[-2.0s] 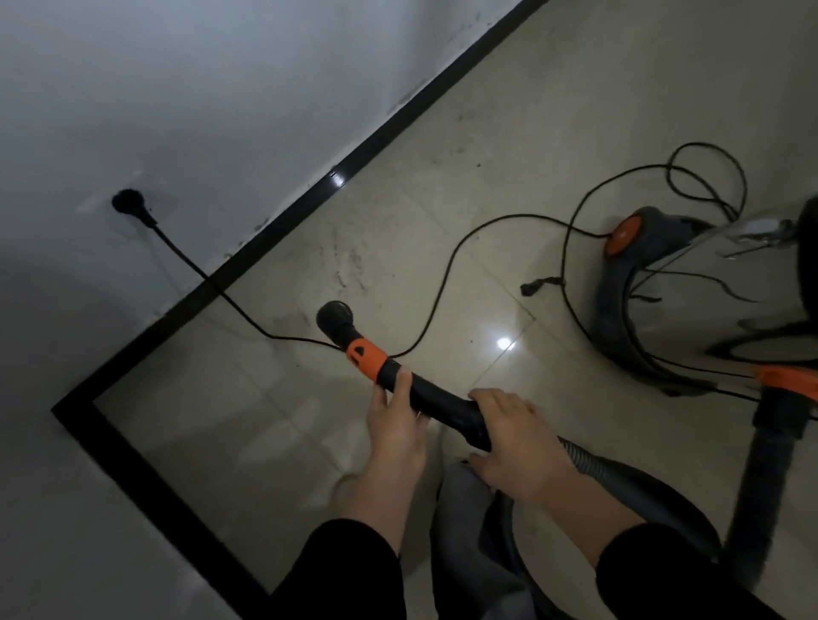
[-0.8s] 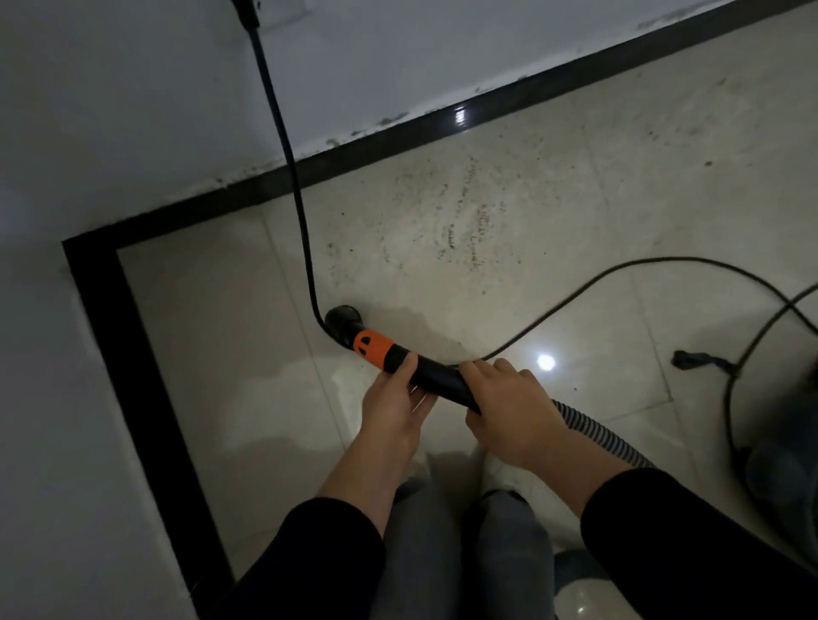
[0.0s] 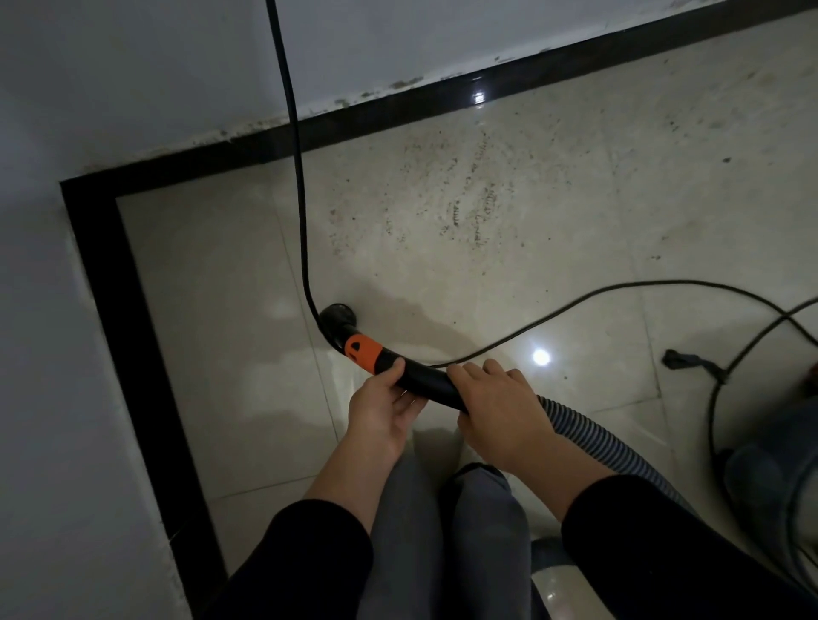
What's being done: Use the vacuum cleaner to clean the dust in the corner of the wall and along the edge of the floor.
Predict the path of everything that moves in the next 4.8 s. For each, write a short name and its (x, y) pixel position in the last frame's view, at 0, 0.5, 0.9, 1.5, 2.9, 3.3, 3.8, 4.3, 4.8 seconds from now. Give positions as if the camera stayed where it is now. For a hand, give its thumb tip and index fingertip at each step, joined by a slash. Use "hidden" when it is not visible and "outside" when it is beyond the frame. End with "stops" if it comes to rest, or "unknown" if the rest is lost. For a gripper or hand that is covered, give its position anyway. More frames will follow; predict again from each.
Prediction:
black and orange vacuum hose wand with round brush: (421, 380) (458, 389) (509, 395) (565, 407) (415, 316) (410, 298) (408, 259) (398, 231) (383, 217)
left hand: (409, 365)/(413, 369) (448, 376)/(453, 379) (500, 379)/(500, 382) (559, 389)/(555, 393) (405, 303)/(410, 305) (398, 283)/(402, 285) (396, 241)/(398, 244) (385, 213)/(386, 218) (370, 203)/(375, 203)
right hand: (461, 399)/(442, 367) (502, 411)/(484, 380) (552, 425)/(538, 394) (610, 447)/(597, 414) (466, 365)/(454, 331) (455, 342)/(446, 310) (448, 309)/(442, 275) (436, 266)/(429, 238) (430, 263)/(419, 227)

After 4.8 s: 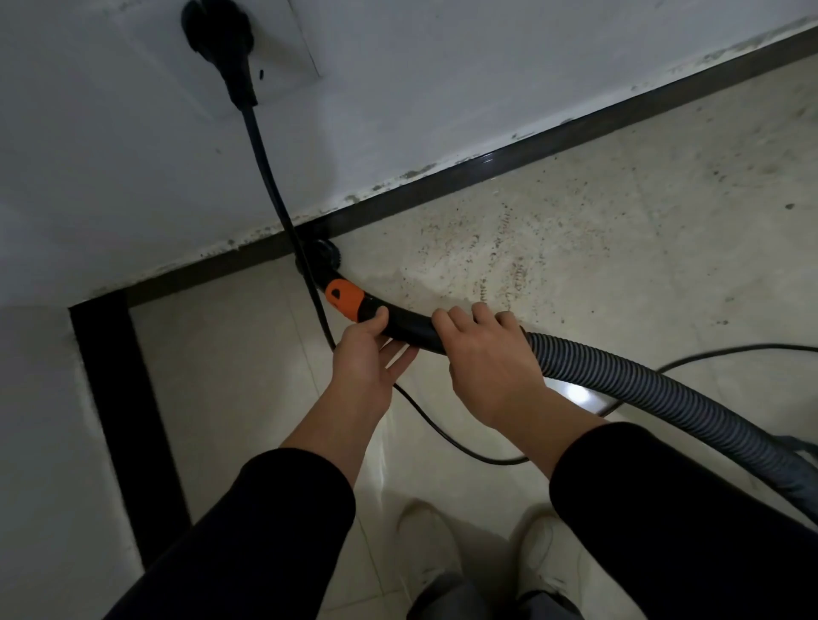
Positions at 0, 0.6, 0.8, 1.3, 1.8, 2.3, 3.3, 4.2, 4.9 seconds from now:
black and orange vacuum hose wand with round brush: (406, 326) (446, 312) (467, 306) (511, 310) (488, 362) (482, 400) (548, 439) (524, 436) (637, 489)
left hand: (390, 313)/(396, 309) (432, 298)/(437, 296) (453, 294)/(456, 291) (498, 291)/(498, 293) (473, 344)/(473, 344) (467, 386)/(473, 387) (534, 423)/(540, 424) (508, 417)/(507, 418) (618, 463)/(606, 462)
right hand: (465, 374)/(449, 335) (499, 334)/(478, 295) (519, 330)/(500, 291) (555, 342)/(543, 301) (536, 393)/(519, 354) (542, 438)/(518, 398) (612, 469)/(581, 426) (581, 468)/(557, 425) (718, 536)/(681, 487)

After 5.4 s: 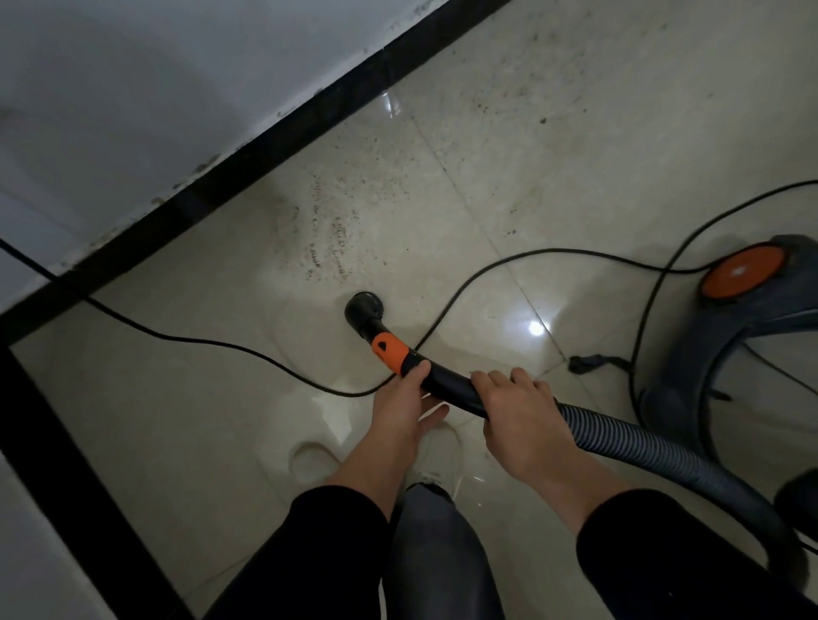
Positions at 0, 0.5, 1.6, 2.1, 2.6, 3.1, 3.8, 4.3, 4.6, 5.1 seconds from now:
black and orange vacuum hose wand with round brush: (444, 384) (497, 390) (468, 340) (425, 343) (383, 335) (340, 317) (330, 294) (366, 299) (394, 307) (440, 301)
left hand: (427, 365)/(429, 369) (483, 369)/(482, 374) (454, 320)/(456, 327) (411, 325)/(413, 335) (368, 320)/(371, 328) (325, 302)/(330, 311) (313, 277)/(319, 285) (350, 281)/(355, 290) (379, 289)/(383, 298) (427, 282)/(428, 292)
right hand: (488, 408)/(468, 375) (541, 421)/(525, 386) (502, 368)/(493, 341) (464, 369)/(451, 342) (419, 359)/(405, 327) (376, 337)/(363, 313) (365, 315)/(353, 289) (401, 321)/(388, 295) (431, 328)/(417, 301) (475, 328)/(462, 298)

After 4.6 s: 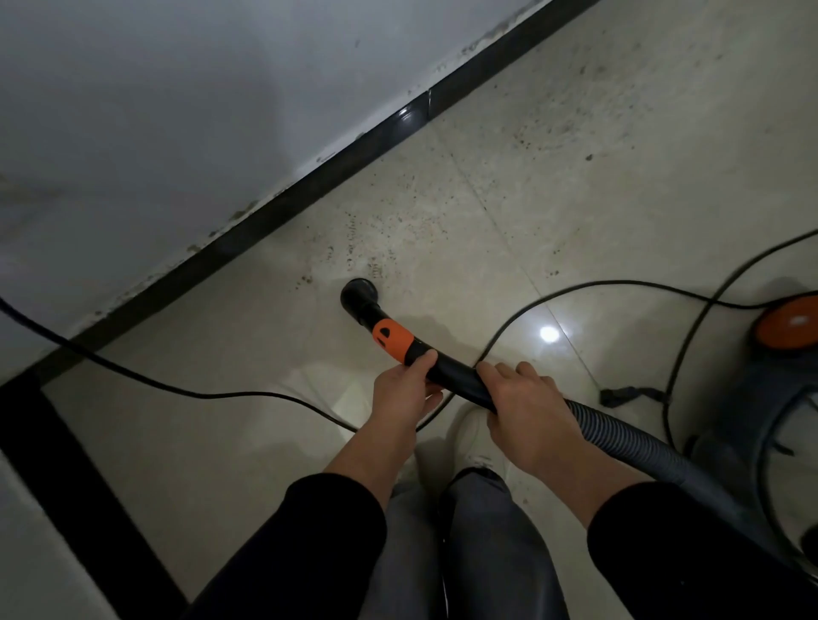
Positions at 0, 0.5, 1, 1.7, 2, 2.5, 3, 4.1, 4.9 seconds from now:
black and orange vacuum hose wand with round brush: (449, 373) (497, 368) (496, 357) (439, 342) (410, 344) (369, 350) (365, 337) (392, 280) (409, 316)
left hand: (433, 354)/(435, 361) (484, 347)/(483, 356) (481, 335)/(480, 342) (424, 322)/(426, 329) (394, 324)/(395, 332) (351, 333)/(356, 339) (348, 321)/(351, 325) (378, 260)/(380, 265) (394, 295)/(396, 303)
right hand: (490, 399)/(473, 367) (537, 400)/(521, 365) (529, 387)/(516, 353) (473, 370)/(461, 340) (444, 367)/(432, 335) (405, 372)/(391, 342) (402, 359)/(388, 327) (429, 306)/(418, 275) (447, 347)/(434, 312)

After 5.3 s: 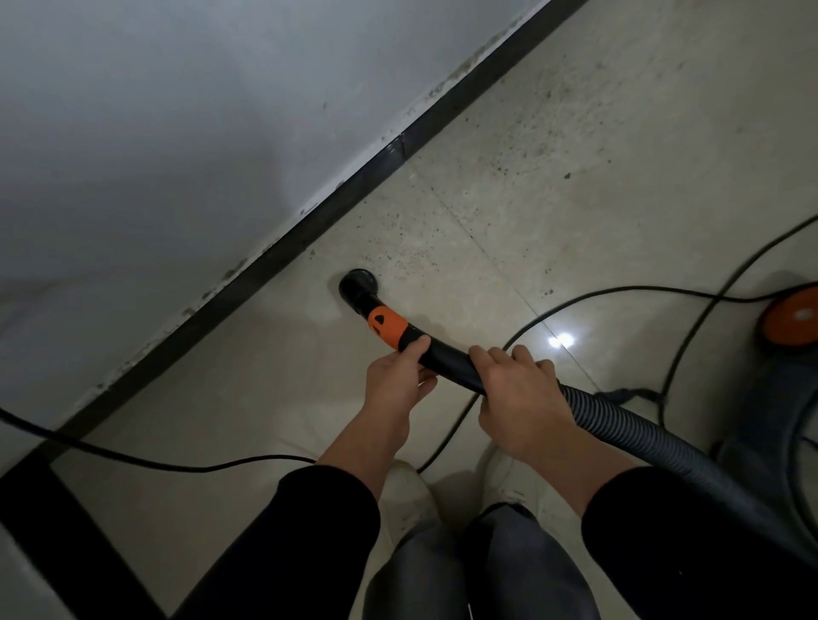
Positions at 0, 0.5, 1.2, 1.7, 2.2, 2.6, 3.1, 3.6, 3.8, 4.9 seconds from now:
black and orange vacuum hose wand with round brush: (442, 359) (505, 357) (541, 341) (493, 334) (428, 331) (387, 322) (387, 314) (422, 286) (434, 276) (473, 305)
left hand: (426, 339)/(429, 347) (488, 336)/(490, 344) (526, 317)/(528, 327) (477, 313)/(479, 323) (413, 312)/(415, 321) (368, 308)/(377, 315) (371, 296)/(376, 309) (409, 265)/(410, 280) (422, 254)/(420, 270) (462, 280)/(458, 296)
right hand: (483, 391)/(469, 352) (548, 392)/(529, 347) (583, 374)/(566, 337) (537, 365)/(519, 329) (470, 359)/(455, 322) (436, 344)/(414, 308) (432, 323)/(410, 287) (470, 303)/(446, 265) (479, 294)/(458, 257) (518, 333)/(498, 299)

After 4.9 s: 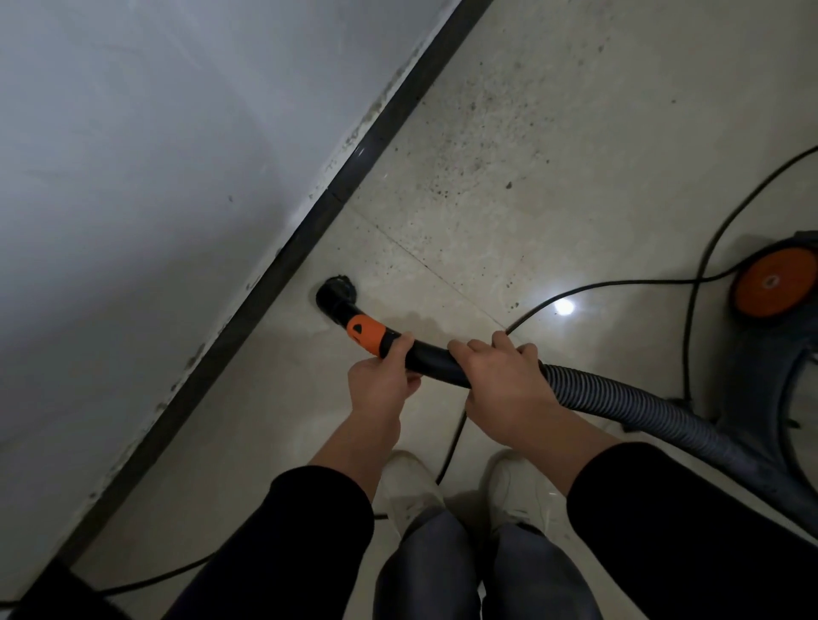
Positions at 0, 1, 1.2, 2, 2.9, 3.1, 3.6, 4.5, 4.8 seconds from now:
black and orange vacuum hose wand with round brush: (427, 359) (515, 387) (541, 407) (642, 430) (641, 377) (625, 382) (575, 384) (543, 340) (537, 328)
left hand: (411, 336)/(410, 353) (500, 357)/(502, 378) (526, 377)/(528, 399) (631, 398)/(630, 420) (630, 344)/(630, 365) (614, 350)/(614, 372) (561, 355)/(562, 373) (531, 310)/(529, 330) (527, 299)/(525, 319)
right hand: (475, 381)/(450, 347) (562, 421)/(538, 376) (583, 443)/(565, 399) (689, 471)/(670, 419) (679, 422)/(670, 382) (664, 425)/(654, 386) (619, 425)/(605, 385) (578, 374)/(572, 343) (571, 364)/(565, 328)

